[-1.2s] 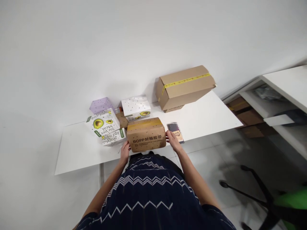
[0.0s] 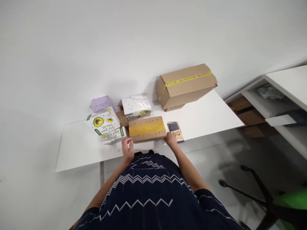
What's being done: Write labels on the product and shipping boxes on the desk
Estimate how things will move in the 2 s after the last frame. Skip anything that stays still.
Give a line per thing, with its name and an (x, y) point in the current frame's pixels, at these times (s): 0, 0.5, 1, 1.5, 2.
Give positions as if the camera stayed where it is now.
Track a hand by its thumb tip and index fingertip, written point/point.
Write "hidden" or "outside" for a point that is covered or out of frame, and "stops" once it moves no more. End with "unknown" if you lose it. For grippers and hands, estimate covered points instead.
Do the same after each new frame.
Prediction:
black pen: hidden (178, 127) (163, 123) (159, 123) (159, 123)
left hand: (132, 141)/(132, 140) (151, 134)/(154, 130) (155, 134)/(154, 125) stops
right hand: (166, 137)/(166, 135) (171, 132)/(171, 132) (155, 121)/(154, 122) (153, 122)/(151, 122) (152, 121)/(151, 121)

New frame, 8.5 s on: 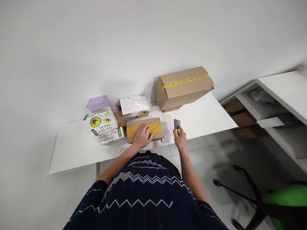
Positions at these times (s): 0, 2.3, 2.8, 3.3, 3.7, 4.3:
smartphone with illustrated case: (177, 127) (174, 137) stops
large white avocado Super Meal box: (134, 106) (134, 106) (144, 116) (142, 125) (144, 126) (142, 125)
left hand: (152, 134)/(151, 128) (126, 114)/(125, 111) (126, 118)/(125, 114) (135, 126)/(136, 127) (139, 135)/(137, 139) (134, 124)/(134, 123)
right hand: (175, 130)/(178, 126) (144, 110)/(147, 105) (158, 128)/(161, 122) (148, 146)/(146, 145) (146, 149)/(146, 147) (150, 131)/(150, 124)

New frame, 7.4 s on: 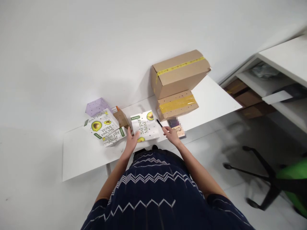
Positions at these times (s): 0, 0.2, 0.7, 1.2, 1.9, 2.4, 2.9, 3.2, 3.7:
black pen: (161, 126) (161, 126) (168, 128) (161, 113) (153, 115) (153, 115) (163, 126) (157, 128) (156, 125)
left hand: (139, 131)/(132, 126) (146, 134)/(144, 128) (158, 141)/(155, 128) (159, 140)/(156, 129) (158, 140)/(154, 129) (158, 140)/(154, 129) (156, 139)/(153, 128) stops
right hand: (162, 128)/(161, 128) (163, 130)/(165, 129) (166, 132)/(166, 131) (154, 114)/(154, 114) (149, 116)/(148, 117) (149, 115)/(149, 117) (163, 131)/(164, 132) (158, 133)/(159, 132) (172, 131)/(180, 125)

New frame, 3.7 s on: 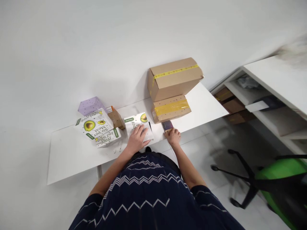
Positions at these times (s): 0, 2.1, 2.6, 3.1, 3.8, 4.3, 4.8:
smartphone with illustrated case: (169, 130) (141, 133) (147, 131) (151, 130) (154, 129) (171, 137) (165, 132)
large white avocado Super Meal box: (138, 128) (138, 128) (138, 128) (138, 128) (138, 128) (138, 125) (132, 111)
right hand: (165, 133)/(174, 128) (147, 125)/(133, 127) (151, 125)/(138, 127) (155, 125)/(142, 125) (157, 124)/(143, 124) (171, 135)/(166, 130) (164, 137)/(160, 129)

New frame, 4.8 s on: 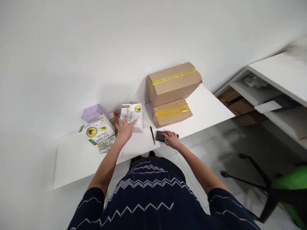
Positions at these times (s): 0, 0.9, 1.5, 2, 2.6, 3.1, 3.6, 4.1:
smartphone with illustrated case: (166, 137) (165, 131) (161, 132) stops
large white avocado Super Meal box: (131, 118) (136, 107) stops
slim white avocado Super Meal box: (97, 131) (97, 131) (97, 131) (98, 134) (114, 126) (136, 132) (135, 127) (138, 128)
left hand: (135, 129)/(136, 120) (131, 119)/(134, 113) (117, 124)/(117, 118) (95, 138)/(91, 132) (114, 135)/(102, 120) (132, 140)/(130, 126) (136, 134)/(135, 128) (138, 135)/(139, 129)
right hand: (166, 141)/(162, 133) (166, 138)/(159, 135) (156, 141)/(153, 137) (116, 133)/(115, 125) (138, 120)/(133, 121) (157, 130)/(154, 128) (155, 137)/(156, 137) (152, 141)/(152, 141)

